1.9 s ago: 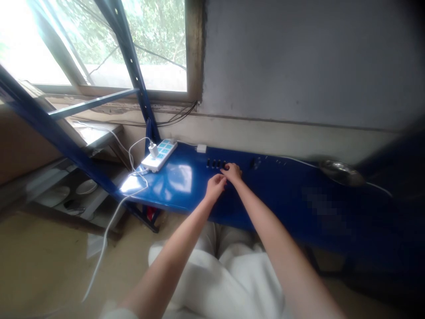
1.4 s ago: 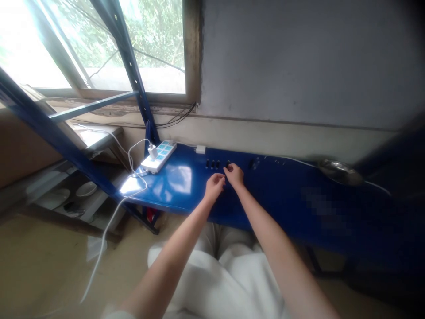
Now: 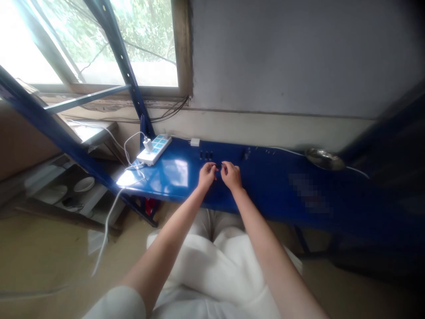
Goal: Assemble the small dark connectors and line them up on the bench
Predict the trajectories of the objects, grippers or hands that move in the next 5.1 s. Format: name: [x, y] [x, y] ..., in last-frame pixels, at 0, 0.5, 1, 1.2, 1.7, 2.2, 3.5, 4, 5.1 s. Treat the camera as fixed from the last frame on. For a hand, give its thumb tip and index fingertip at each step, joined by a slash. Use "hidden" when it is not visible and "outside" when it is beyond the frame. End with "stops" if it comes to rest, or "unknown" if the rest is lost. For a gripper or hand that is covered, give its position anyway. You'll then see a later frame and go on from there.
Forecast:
small dark USB connector: [219, 167] [220, 166] [220, 168] [225, 166] [218, 168] [216, 168] [243, 160] stops
right hand: [224, 168]/[221, 163] [223, 166]/[221, 164] [224, 165]/[222, 171] [232, 162]/[227, 170] [220, 167]/[220, 170] [216, 170]/[215, 171] [241, 162]/[241, 162] [241, 161]/[241, 162] [244, 162]/[245, 162]

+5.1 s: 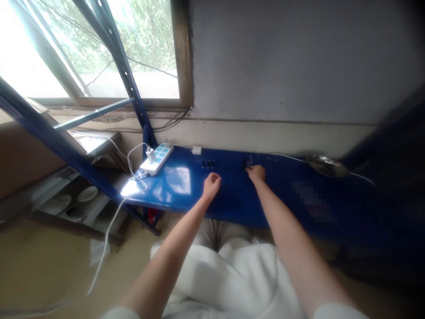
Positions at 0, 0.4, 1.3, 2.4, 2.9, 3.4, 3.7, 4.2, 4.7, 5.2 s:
small dark USB connector: [213, 165] [213, 165] [213, 165] [213, 165] [213, 165] [213, 164] [216, 163] [223, 170] [223, 174] [223, 176]
left hand: [219, 179]/[220, 179] [220, 179]/[220, 179] [219, 179]/[220, 179] [213, 154]/[214, 153] [214, 162]/[216, 160] [212, 164]/[213, 165] [215, 164]/[217, 165] [222, 171]/[222, 170] [221, 175]/[220, 172] [218, 175]/[219, 177]
right hand: [246, 170]/[248, 170] [246, 170]/[248, 169] [236, 172]/[235, 172] [235, 174]/[233, 174] [235, 174]/[233, 174] [235, 174]/[234, 174] [235, 174]/[234, 174] [234, 172]/[231, 176] [231, 174]/[228, 177] [229, 175]/[227, 178]

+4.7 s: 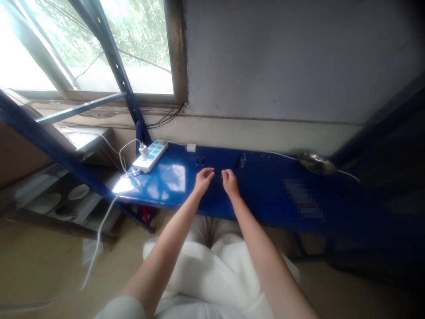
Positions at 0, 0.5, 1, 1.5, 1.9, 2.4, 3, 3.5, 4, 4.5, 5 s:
small dark USB connector: [216, 171] [216, 174] [216, 173] [217, 174] [217, 172] [218, 170] [213, 175] [213, 176] [234, 168] [239, 167] [242, 168]
left hand: [214, 173]/[213, 169] [212, 172]/[213, 174] [211, 169]/[212, 179] [213, 171]/[213, 177] stops
right hand: [224, 171]/[222, 174] [222, 172]/[221, 175] [223, 172]/[222, 175] [224, 172]/[222, 175] [222, 172]/[221, 172] [224, 172]/[222, 170] [214, 177]/[212, 176] [215, 177]/[215, 179] [232, 168]/[232, 171] [237, 170]/[237, 171] [242, 172]/[242, 171]

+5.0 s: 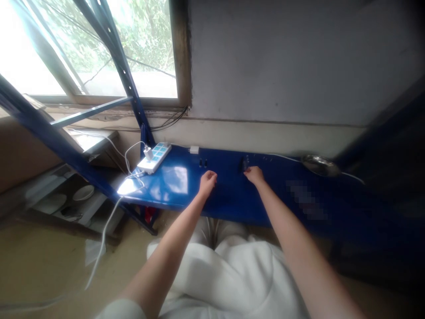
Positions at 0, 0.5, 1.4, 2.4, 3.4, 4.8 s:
small dark USB connector: [205, 164] [205, 164] [205, 164] [205, 163] [218, 172] [218, 174]
left hand: [216, 175]/[216, 177] [216, 175]/[216, 177] [216, 175]/[217, 177] [212, 170]/[207, 158] [216, 171]/[217, 170] [215, 172]/[216, 174]
right hand: [245, 173]/[245, 173] [244, 171]/[245, 172] [245, 171]/[245, 174] [230, 170]/[227, 167] [228, 171]/[224, 173] [224, 173]/[222, 176]

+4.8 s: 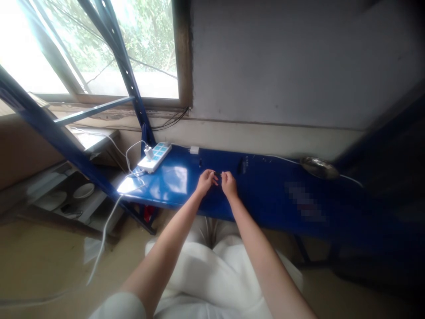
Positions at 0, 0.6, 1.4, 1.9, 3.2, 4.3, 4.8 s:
small dark USB connector: [217, 175] [217, 175] [217, 174] [217, 175] [215, 174] [234, 173] [241, 174]
right hand: [223, 173]/[221, 177] [223, 173]/[221, 177] [222, 174]/[220, 179] [220, 174]/[219, 178] [216, 177]/[214, 178] [233, 174]/[233, 175] [239, 174]/[239, 176]

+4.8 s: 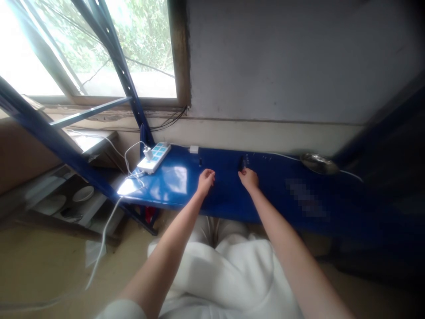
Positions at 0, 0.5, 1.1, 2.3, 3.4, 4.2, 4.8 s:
small dark USB connector: [200, 163] [200, 163] [200, 163] [199, 166] [216, 166] [217, 174] [218, 174]
left hand: [215, 173]/[215, 174] [215, 173]/[215, 175] [215, 173]/[215, 175] [205, 169]/[203, 165] [211, 163]/[212, 170] [212, 170]/[213, 176] [209, 169]/[211, 177]
right hand: [240, 173]/[240, 174] [246, 174]/[245, 175] [244, 177]/[245, 178] [226, 172]/[223, 170] [227, 171]/[222, 171] [221, 172]/[220, 178] [224, 171]/[222, 178]

